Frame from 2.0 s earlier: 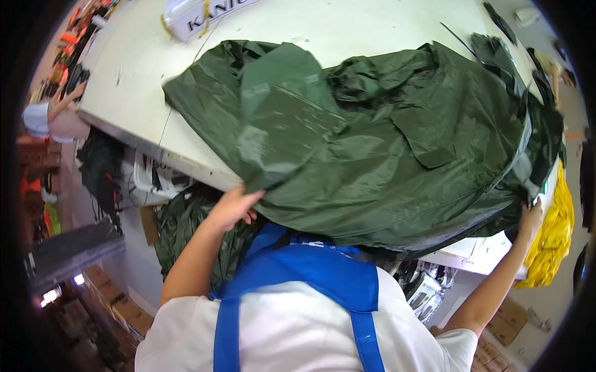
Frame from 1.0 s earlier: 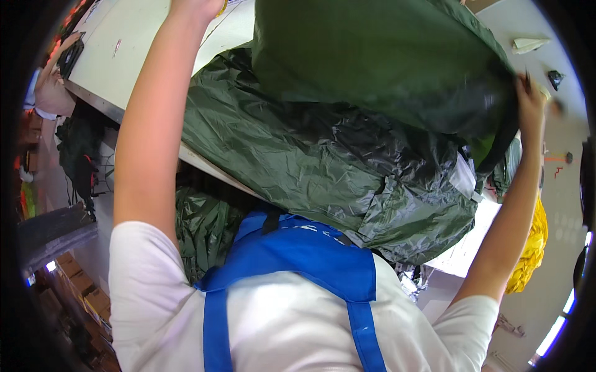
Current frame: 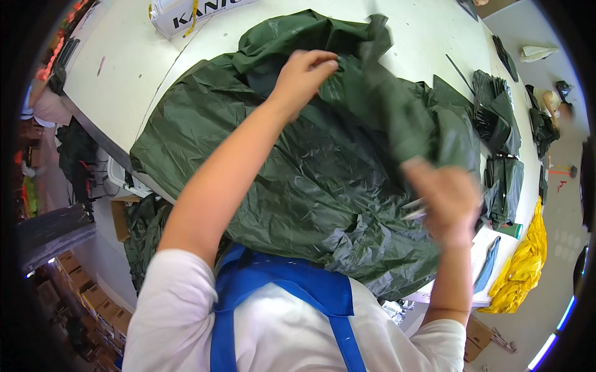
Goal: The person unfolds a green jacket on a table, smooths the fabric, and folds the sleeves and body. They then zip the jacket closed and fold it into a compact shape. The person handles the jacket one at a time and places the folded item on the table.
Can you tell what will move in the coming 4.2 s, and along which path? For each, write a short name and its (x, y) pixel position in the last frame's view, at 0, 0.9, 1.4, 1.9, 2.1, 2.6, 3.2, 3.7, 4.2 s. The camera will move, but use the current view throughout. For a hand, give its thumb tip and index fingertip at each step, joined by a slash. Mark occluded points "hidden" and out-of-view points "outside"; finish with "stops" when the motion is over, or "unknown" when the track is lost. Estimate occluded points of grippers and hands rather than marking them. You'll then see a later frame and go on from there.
dark green rain jacket: (312, 158) (274, 161) (297, 158) (317, 160) (290, 170) (296, 169) (283, 182) (278, 193) (276, 190)
small metal thread snips: (415, 209) (346, 118) (342, 147) (338, 172) (337, 181) (299, 207) (305, 216) (313, 228) (314, 229)
left hand: (335, 66)/(323, 46) (299, 149)/(299, 141) (286, 128)/(293, 112) (204, 193)/(207, 189) (223, 215)/(224, 211) (285, 215)/(277, 204) (262, 230)/(257, 227) (276, 237)/(270, 238) (285, 245)/(278, 244)
right hand: (424, 187)/(412, 166) (335, 135)/(327, 122) (450, 72)/(439, 65) unknown

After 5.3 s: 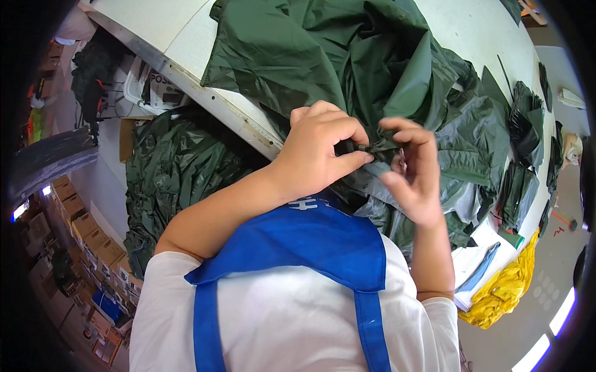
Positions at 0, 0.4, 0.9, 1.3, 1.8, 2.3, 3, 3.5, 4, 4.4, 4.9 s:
dark green rain jacket: (368, 93) (364, 97) (372, 102) (390, 112) (420, 130) (418, 135) (380, 119) (388, 122) (376, 117) (363, 117) (351, 107)
small metal thread snips: (402, 160) (391, 163) (455, 158) hidden hidden hidden (449, 162) hidden hidden hidden (364, 157)
left hand: (364, 160)/(356, 146) (354, 155)/(348, 149) (352, 147)/(358, 122) (337, 107)/(333, 112) (303, 34)/(313, 30) (225, 6)/(235, 6) (207, 33)/(217, 29) (214, 36)/(223, 30) (215, 43)/(222, 40) (217, 46)/(225, 39) (213, 50)/(221, 40)
right hand: (385, 163)/(402, 140) (393, 175)/(406, 159) (444, 151)/(448, 144) (370, 147)/(369, 142) (435, 183)/(440, 183) (451, 189)/(457, 178) (450, 172)/(455, 148) (457, 217)/(464, 201) (424, 222)/(427, 218) (392, 160)/(391, 156) (351, 151)/(356, 162)

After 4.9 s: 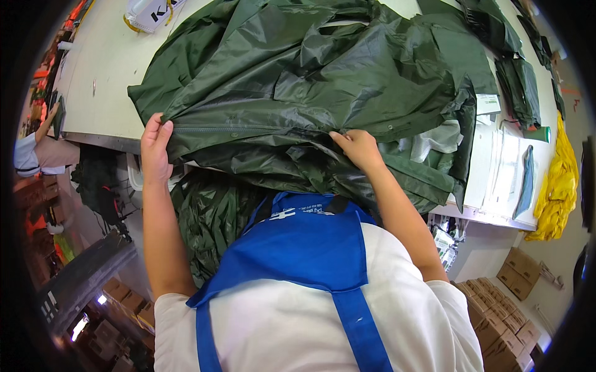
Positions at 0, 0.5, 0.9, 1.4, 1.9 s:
dark green rain jacket: (303, 102) (312, 102) (310, 105) (306, 107) (316, 105)
small metal thread snips: (347, 137) (338, 138) (331, 141) (345, 144) hidden
left hand: (168, 123)/(170, 113) (166, 121)/(169, 110) (162, 125)/(165, 116) (153, 126)/(157, 115) (124, 102)/(128, 93)
right hand: (332, 138)/(344, 145) (330, 142)/(339, 142) (331, 145)/(332, 136) (340, 146)/(342, 141) (448, 132)/(445, 127)

